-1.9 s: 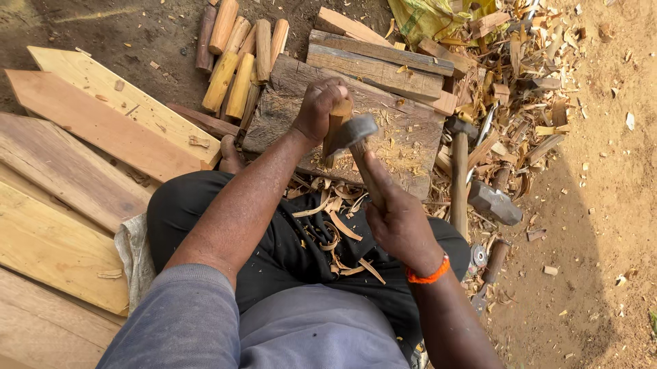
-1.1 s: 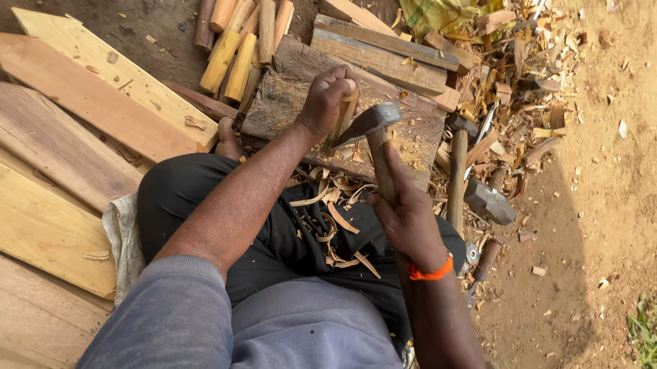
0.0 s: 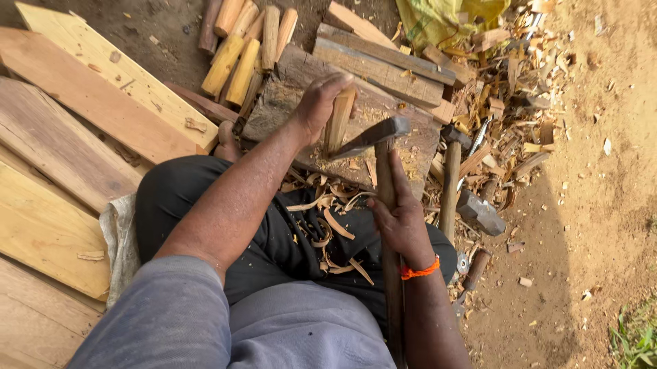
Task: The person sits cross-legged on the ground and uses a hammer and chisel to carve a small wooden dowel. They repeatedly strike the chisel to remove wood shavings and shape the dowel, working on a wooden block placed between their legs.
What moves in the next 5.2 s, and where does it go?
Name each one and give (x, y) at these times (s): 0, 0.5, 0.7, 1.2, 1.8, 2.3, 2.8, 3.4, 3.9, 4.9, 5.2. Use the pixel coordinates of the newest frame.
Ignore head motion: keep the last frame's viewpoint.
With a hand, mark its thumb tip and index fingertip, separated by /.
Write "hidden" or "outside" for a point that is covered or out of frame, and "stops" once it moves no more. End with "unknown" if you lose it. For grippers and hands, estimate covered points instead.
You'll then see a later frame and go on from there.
adze with steel head and wooden handle: (386, 172) (361, 181) (357, 185) (371, 182) (380, 162) (411, 154) (407, 155) (425, 159) (422, 164) (401, 167) (473, 186)
short faceted wooden dowel: (340, 121) (345, 129) (337, 132) (343, 122) (340, 128) (340, 131) (339, 133) (339, 126) (348, 133) (348, 128) (345, 124)
left hand: (348, 84)/(351, 97) (361, 95)/(357, 101) (346, 96)/(347, 100) (344, 64)/(358, 89) (354, 86)/(357, 97) (353, 91)/(355, 102) (354, 91)/(358, 102) (354, 91)/(355, 103) (361, 92)/(355, 106) (360, 81)/(357, 97) (358, 82)/(352, 98)
right hand: (370, 203)/(394, 154) (355, 214)/(369, 163) (362, 193)/(386, 155) (363, 221)/(384, 164) (379, 198)/(404, 135) (391, 192)/(430, 126) (390, 193)/(427, 131) (401, 202)/(438, 143) (401, 205)/(435, 142) (384, 204)/(414, 145) (428, 218)/(511, 164)

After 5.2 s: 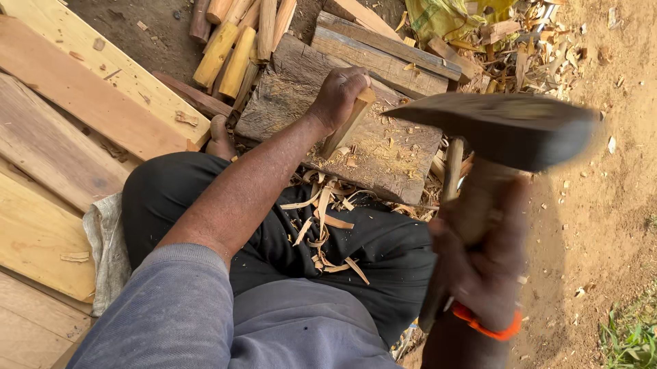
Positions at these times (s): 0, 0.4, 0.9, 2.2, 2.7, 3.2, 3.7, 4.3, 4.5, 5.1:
adze with steel head and wooden handle: (483, 195) (474, 190) (384, 184) (393, 178) (371, 180) (372, 181) (368, 187) (408, 197) (406, 191) (442, 175)
left hand: (363, 80)/(356, 97) (363, 76)/(363, 92) (357, 81)/(365, 92) (357, 95)/(362, 105) (355, 89)/(357, 104) (359, 86)/(363, 100) (359, 86)/(357, 98) (354, 62)/(361, 94) (355, 68)/(366, 98) (359, 92)/(366, 106)
right hand: (436, 225)/(523, 174) (435, 229)/(507, 180) (371, 214)/(395, 166) (379, 205)/(411, 146) (366, 216)/(380, 157) (367, 212)/(383, 155) (364, 220)/(382, 167) (393, 227)/(419, 183) (393, 227)/(418, 175) (413, 216)/(461, 152)

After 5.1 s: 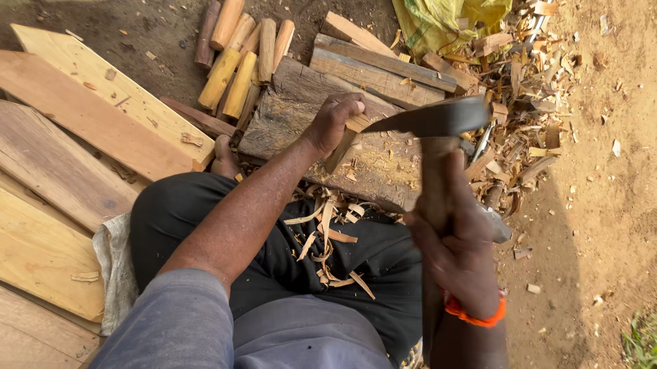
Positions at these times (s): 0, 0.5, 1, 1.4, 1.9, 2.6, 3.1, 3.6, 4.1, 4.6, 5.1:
adze with steel head and wooden handle: (436, 179) (384, 189) (402, 180) (365, 183) (363, 186) (397, 195) (402, 198) (397, 195) (383, 197) (420, 222) (424, 212)
left hand: (357, 106)/(364, 118) (357, 101)/(361, 114) (362, 107)/(362, 110) (352, 100)/(356, 111) (349, 99)/(356, 111) (347, 96)/(356, 107) (366, 104)/(361, 108) (362, 105)/(355, 109) (357, 105)/(360, 106) (368, 123)/(365, 109) (368, 121)/(362, 117)
right hand: (411, 220)/(452, 157) (375, 228)/(388, 173) (384, 215)/(410, 160) (365, 216)/(373, 162) (363, 216)/(376, 159) (385, 231)/(411, 182) (390, 235)/(416, 186) (381, 231)/(406, 181) (375, 233)/(392, 185) (396, 252)/(429, 203) (398, 240)/(431, 188)

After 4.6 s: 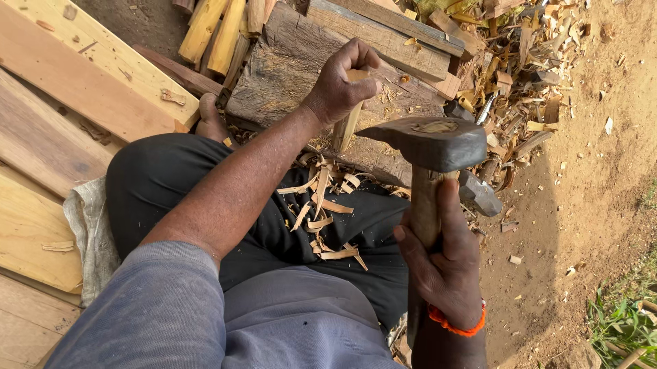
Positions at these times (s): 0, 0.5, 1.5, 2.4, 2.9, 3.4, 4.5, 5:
adze with steel head and wooden handle: (429, 201) (434, 190) (417, 181) (381, 172) (377, 173) (490, 174) (472, 167) (467, 169)
short faceted wooden dowel: (348, 115) (347, 113) (358, 98) (353, 114) stops
left hand: (375, 85)/(373, 68) (377, 83)/(369, 77) (380, 54)/(370, 61) (378, 79)/(376, 79) (371, 75)/(370, 78) (367, 84)/(374, 92) stops
right hand: (399, 230)/(442, 181) (402, 217)/(445, 165) (395, 205)/(434, 156) (370, 204)/(393, 147) (364, 203)/(386, 151) (446, 208)/(527, 146) (432, 197)/(508, 128) (436, 199)/(509, 134)

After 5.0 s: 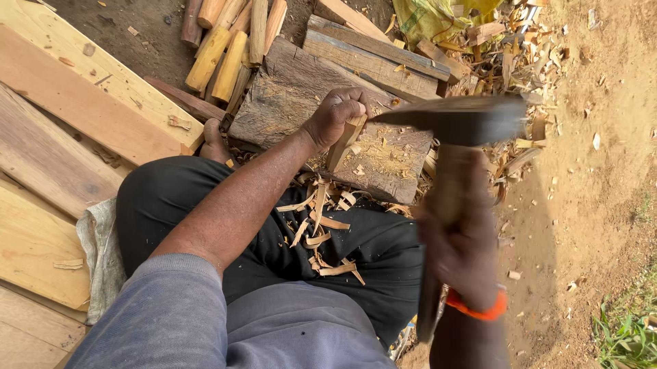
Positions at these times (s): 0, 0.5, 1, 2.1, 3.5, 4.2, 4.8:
adze with steel head and wooden handle: (450, 182) (447, 184) (438, 199) (363, 188) (465, 199) (370, 188) (417, 240)
short faceted wooden dowel: (345, 142) (342, 140) (342, 140) (342, 129) (342, 138) (338, 128) (358, 196)
left hand: (359, 110)/(366, 117) (356, 107)/(363, 116) (354, 106)/(361, 114) (358, 99)/(351, 101) (357, 97)/(361, 117) (348, 83)/(353, 103) (355, 190)/(341, 165)
right hand: (424, 212)/(484, 148) (412, 213)/(480, 151) (405, 221)/(458, 165) (358, 218)/(374, 166) (429, 230)/(490, 180) (363, 217)/(381, 160) (409, 267)/(401, 234)

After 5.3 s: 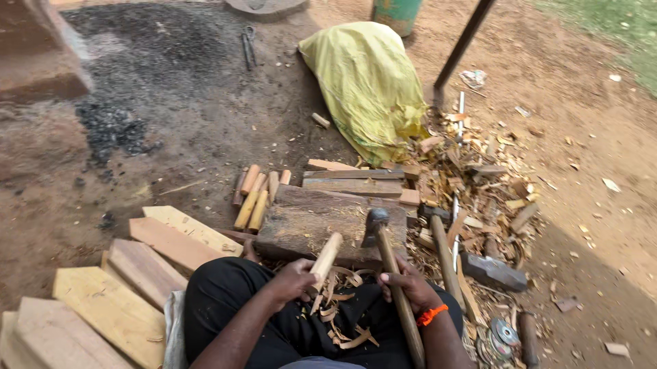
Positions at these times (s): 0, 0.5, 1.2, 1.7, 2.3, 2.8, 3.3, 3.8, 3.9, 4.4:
adze with steel head and wooden handle: (388, 256) (382, 249) (385, 260) (385, 255) (387, 256) (374, 258) (371, 269) (368, 278) (366, 271) (362, 264)
short faceted wooden dowel: (324, 261) (314, 269) (342, 238) stops
bunch of curled wood shavings: (333, 289) (333, 289) (333, 289) (325, 285) (319, 280) (309, 282) (312, 267) hidden hidden hidden
left hand: (321, 278)/(321, 268) (303, 281)/(291, 263) (346, 298)/(323, 275) (335, 291)/(314, 271) (340, 281)/(312, 266) (327, 284)/(305, 274) (323, 275)/(301, 258) (389, 244)/(374, 248) (358, 291)/(351, 287) (299, 288)/(295, 290)
right hand: (382, 277)/(378, 253) (376, 271)/(371, 236) (382, 285)/(379, 245) (382, 285)/(381, 244) (385, 286)/(382, 243) (374, 287)/(370, 245) (371, 295)/(365, 251) (368, 294)/(360, 254) (368, 296)/(359, 254) (362, 287)/(359, 251)

